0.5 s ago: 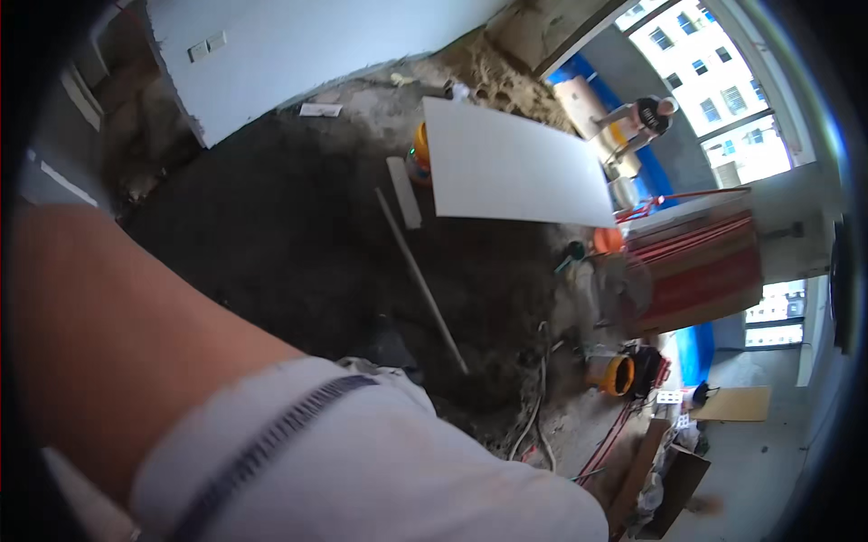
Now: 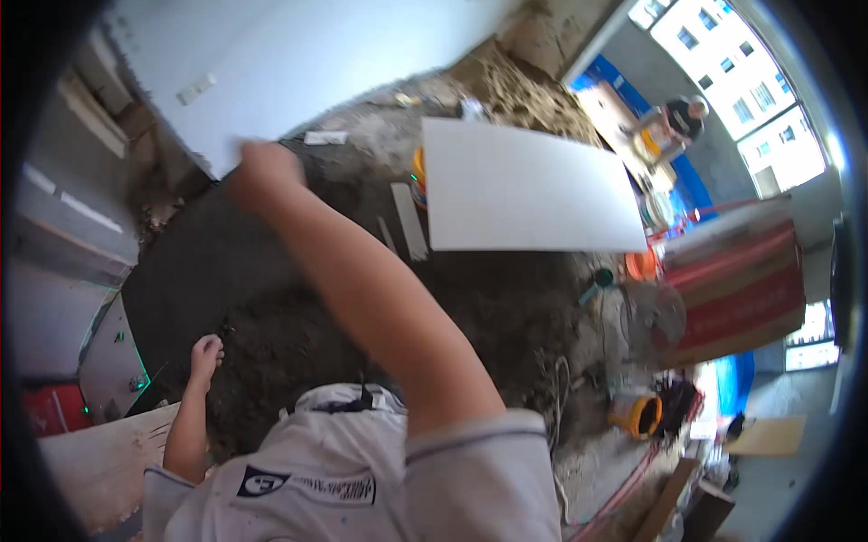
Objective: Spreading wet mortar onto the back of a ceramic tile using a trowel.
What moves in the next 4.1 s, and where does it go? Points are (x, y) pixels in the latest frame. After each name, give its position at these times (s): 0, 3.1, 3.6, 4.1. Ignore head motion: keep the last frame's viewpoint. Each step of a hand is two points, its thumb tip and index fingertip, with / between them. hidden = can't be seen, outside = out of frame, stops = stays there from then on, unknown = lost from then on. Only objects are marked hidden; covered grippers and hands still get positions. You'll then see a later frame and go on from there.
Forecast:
long-handled shovel: (388, 237) (651, 460) (647, 466) (643, 470)
blue plastic scoop: (601, 280) (643, 248) (635, 210) (657, 240)
left hand: (226, 338)/(226, 335) (626, 513)/(625, 518) unknown
right hand: (291, 192)/(298, 178) (643, 251)/(644, 254) (657, 244)/(661, 245) (669, 267)/(670, 267)

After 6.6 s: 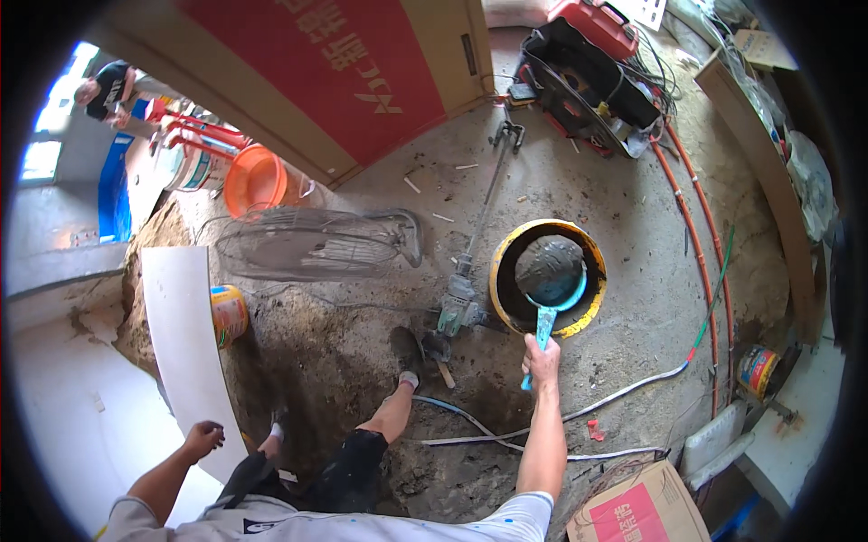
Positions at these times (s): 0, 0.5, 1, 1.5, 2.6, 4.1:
blue plastic scoop: (551, 278) (344, 411) (156, 365) (155, 357) (548, 279) (475, 339)
left hand: (219, 433)/(222, 433) (247, 470)/(249, 466) (270, 490)/(262, 479) (265, 492)/(262, 485) (327, 470)/(300, 456) (352, 471)/(323, 469)
right hand: (527, 337)/(533, 346) (360, 477)/(369, 482) (175, 382)/(175, 379) (179, 376)/(174, 365) (546, 326)/(561, 318) (488, 401)/(493, 394)

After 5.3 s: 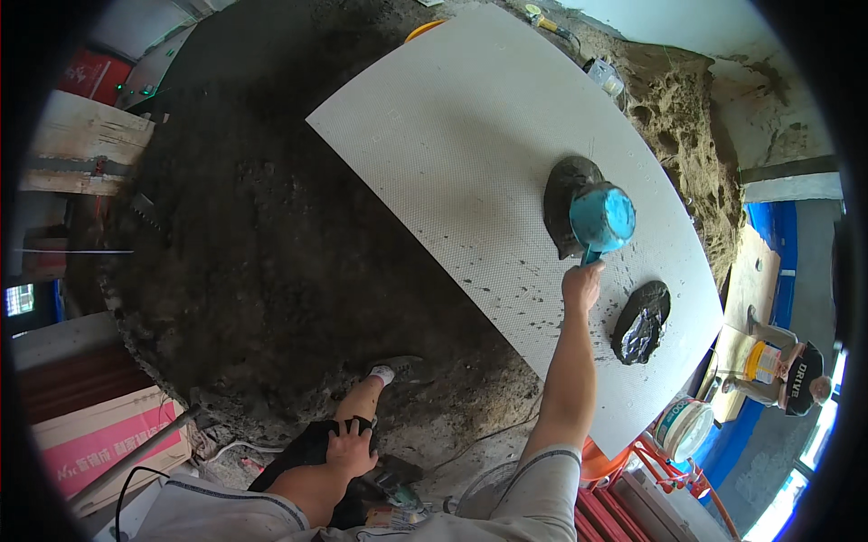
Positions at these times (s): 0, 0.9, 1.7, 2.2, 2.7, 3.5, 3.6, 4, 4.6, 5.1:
blue plastic scoop: (601, 221) outside outside outside outside (534, 114) (518, 124) (514, 138) (547, 424) outside
left hand: (375, 455)/(366, 433) (363, 476)/(366, 459) (340, 471)/(353, 460) (346, 484)/(363, 468) (364, 475)/(363, 457) (385, 448)/(374, 428) (386, 446)/(375, 427) (382, 446)/(371, 427) (380, 460)/(376, 437) (357, 470)/(362, 456)
right hand: (585, 269)/(596, 266) outside outside outside outside (521, 174)/(526, 156) (518, 177)/(524, 154) (521, 191)/(528, 165) (492, 460)/(519, 449) outside

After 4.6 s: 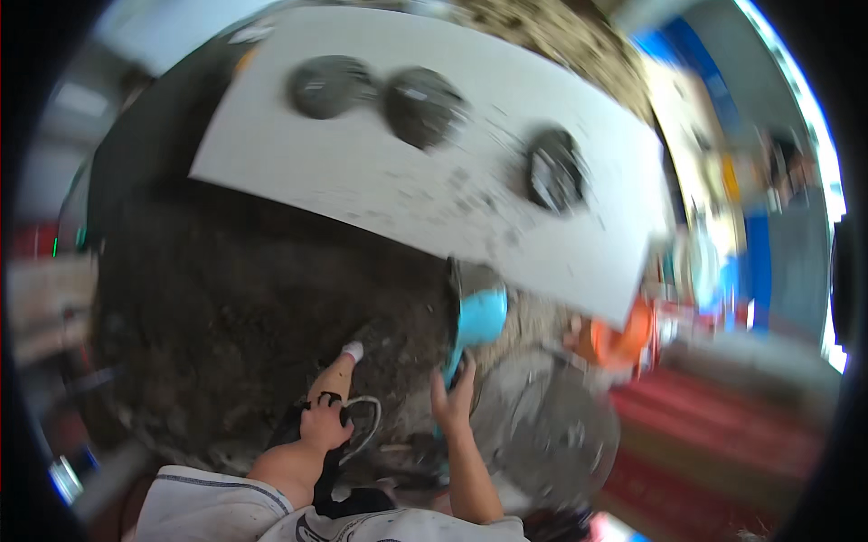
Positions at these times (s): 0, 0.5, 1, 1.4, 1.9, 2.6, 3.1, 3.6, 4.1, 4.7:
blue plastic scoop: (476, 309) outside (474, 526) outside outside (482, 187) (471, 128) (485, 142) (496, 157) outside
left hand: (351, 426)/(339, 406) (356, 453)/(352, 435) (349, 456)/(350, 441) (347, 457)/(349, 442) (362, 461)/(360, 445) (339, 420)/(328, 404) (336, 407)/(327, 394) (337, 408)/(328, 393) (340, 419)/(329, 402) (346, 442)/(341, 424)
right hand: (435, 375)/(460, 351) outside (444, 518)/(446, 517) outside/(455, 541) outside (477, 252)/(479, 247) (474, 180)/(482, 156) (478, 199)/(492, 175) (489, 220)/(501, 194) outside

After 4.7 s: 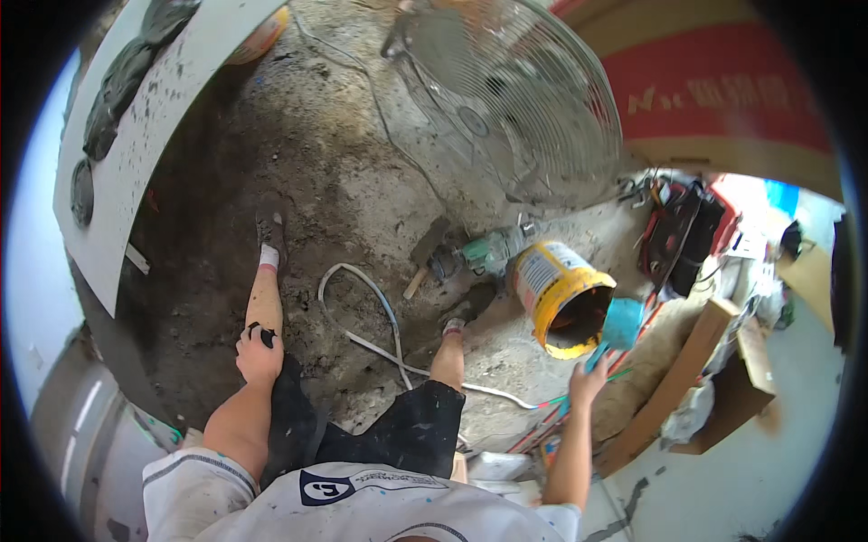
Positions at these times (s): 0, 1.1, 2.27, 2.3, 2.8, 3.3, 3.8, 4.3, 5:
blue plastic scoop: (620, 325) (542, 315) hidden hidden hidden hidden hidden hidden hidden
wooden-handled steel trowel: (425, 267) (373, 272) (98, 179) (98, 158) (124, 68) (82, 230) (95, 99) (73, 179) (63, 180)
left hand: (274, 341)/(258, 330) (264, 350)/(248, 339) (148, 299)/(155, 301) (142, 295)/(150, 296) (119, 311)/(120, 315) (109, 320)/(112, 319) (113, 317)/(117, 319) (111, 316)/(114, 316) (104, 317)/(111, 318)
right hand: (583, 363)/(599, 351) (380, 310)/(396, 300) (97, 178)/(105, 161) (97, 159)/(105, 141) (114, 82)/(119, 98) (75, 242)/(83, 236) (92, 124)/(98, 113) (69, 181)/(73, 187) (60, 193)/(64, 185)

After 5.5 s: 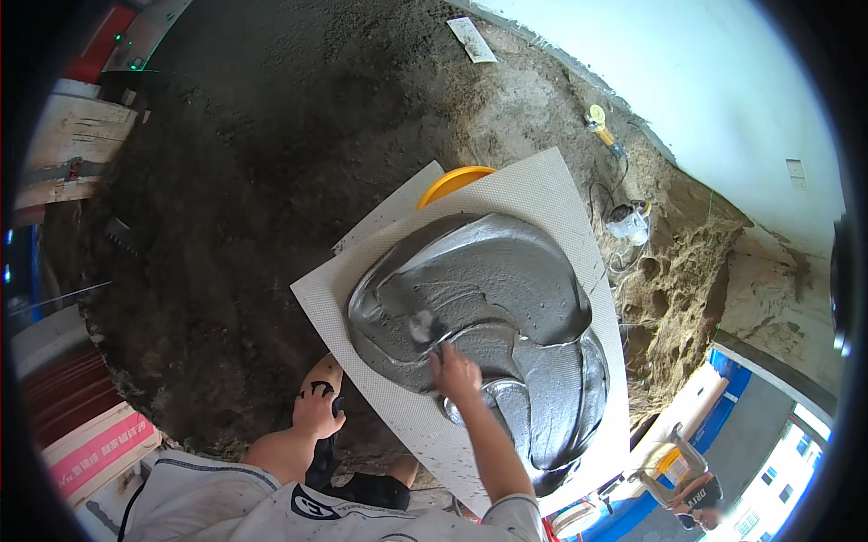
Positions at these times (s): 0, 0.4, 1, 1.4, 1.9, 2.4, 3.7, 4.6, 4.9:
wooden-handled steel trowel: (422, 325) (554, 268) (456, 229) (553, 123) (573, 202) (524, 236) (610, 175) (597, 247) (601, 240)
left hand: (344, 415)/(336, 397) (349, 412)/(339, 393) (350, 401)/(338, 383) (350, 393)/(342, 376) (352, 392)/(343, 375) (349, 399)/(340, 381) (351, 399)/(342, 382) (354, 403)/(345, 383) (351, 406)/(342, 387)
right hand: (446, 348)/(456, 349) (544, 292)/(536, 303) (466, 270)/(481, 270) (576, 147)/(581, 158) (598, 225)/(594, 238) (528, 278)/(532, 286) (612, 197)/(609, 209) (612, 267)/(605, 282) (615, 242)/(602, 255)

